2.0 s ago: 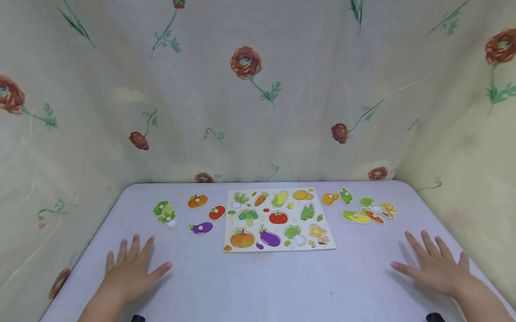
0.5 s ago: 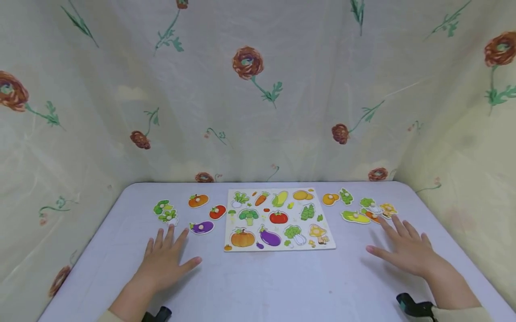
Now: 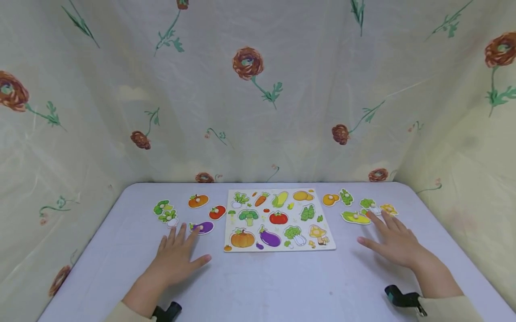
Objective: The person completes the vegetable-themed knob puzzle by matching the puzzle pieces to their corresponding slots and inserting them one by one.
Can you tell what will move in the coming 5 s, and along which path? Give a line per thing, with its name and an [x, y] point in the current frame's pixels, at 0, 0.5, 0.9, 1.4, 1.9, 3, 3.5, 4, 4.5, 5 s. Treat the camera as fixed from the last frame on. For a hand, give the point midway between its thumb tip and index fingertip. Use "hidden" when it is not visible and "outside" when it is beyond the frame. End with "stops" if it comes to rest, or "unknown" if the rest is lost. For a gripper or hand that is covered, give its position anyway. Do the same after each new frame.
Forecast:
yellow corn puzzle piece: [356, 217] [356, 217] [356, 217] [356, 217] [354, 216] [351, 218] [351, 217] [345, 211] [332, 203] [314, 198]
right hand: [365, 221] [360, 216] [358, 213] [357, 211] [356, 212] [357, 213] [356, 211] [349, 206] [336, 196] [318, 192]

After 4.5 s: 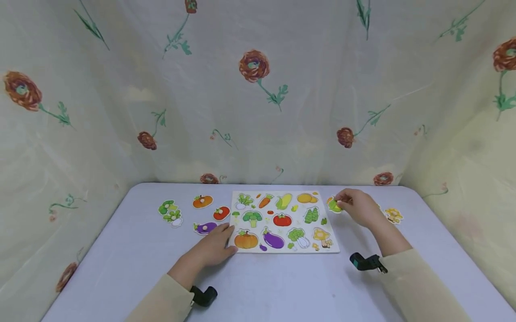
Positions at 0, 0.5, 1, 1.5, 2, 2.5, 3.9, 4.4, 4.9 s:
yellow corn puzzle piece: [336, 206] [318, 201] [298, 202] [285, 203] stops
right hand: [340, 199] [322, 194] [304, 195] [294, 195] [292, 197] [290, 198] [306, 189] [328, 190] [353, 198]

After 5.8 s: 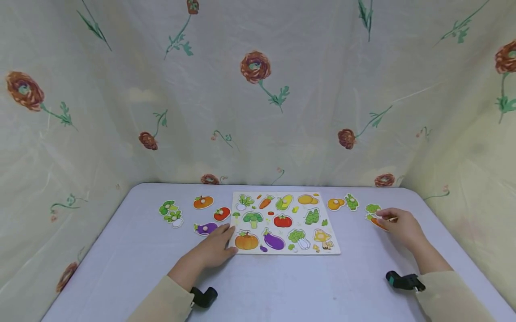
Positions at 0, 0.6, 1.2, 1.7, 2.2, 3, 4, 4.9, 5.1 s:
orange carrot puzzle piece: [377, 222] [376, 222] [376, 221] [374, 219] [365, 211] [328, 197] [285, 194] [266, 203] [265, 203]
right hand: [379, 214] [379, 218] [379, 220] [377, 217] [367, 211] [333, 198] [291, 193] [277, 201] [277, 202]

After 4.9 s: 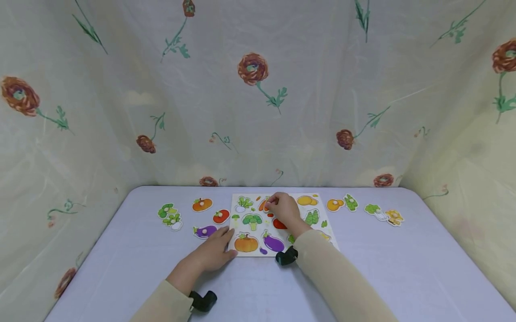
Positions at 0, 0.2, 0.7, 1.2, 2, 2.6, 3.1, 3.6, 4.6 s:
right hand: [277, 202] [276, 203] [273, 200] [273, 200] [274, 200] [291, 190] [310, 187] [330, 188] [338, 198]

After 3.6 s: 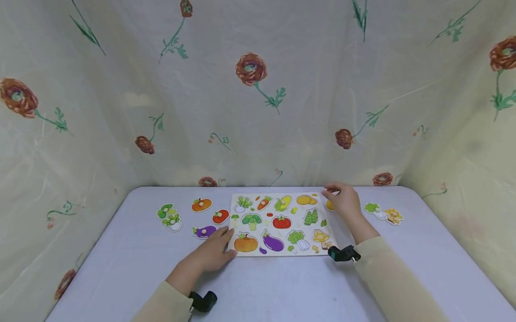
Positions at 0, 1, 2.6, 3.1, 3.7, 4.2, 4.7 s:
yellow-orange potato puzzle piece: [331, 205] [333, 204] [333, 199] [323, 195] [307, 197] stops
right hand: [329, 188] [337, 197] [337, 194] [327, 190] [314, 192] [312, 194] [311, 195]

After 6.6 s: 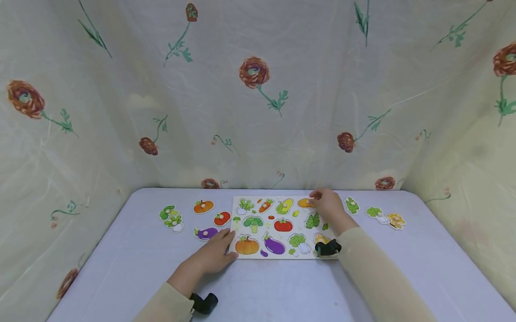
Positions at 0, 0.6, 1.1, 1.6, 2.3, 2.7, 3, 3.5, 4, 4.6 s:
green pea pod puzzle piece: [352, 206] [352, 206] [352, 206] [352, 206] [351, 206] [351, 206] [351, 206] [347, 210] [339, 216] [319, 217]
right hand: [316, 196] [330, 192] [346, 192] [354, 198] [355, 201] [355, 202] [354, 201] [351, 203] [343, 209] [326, 210]

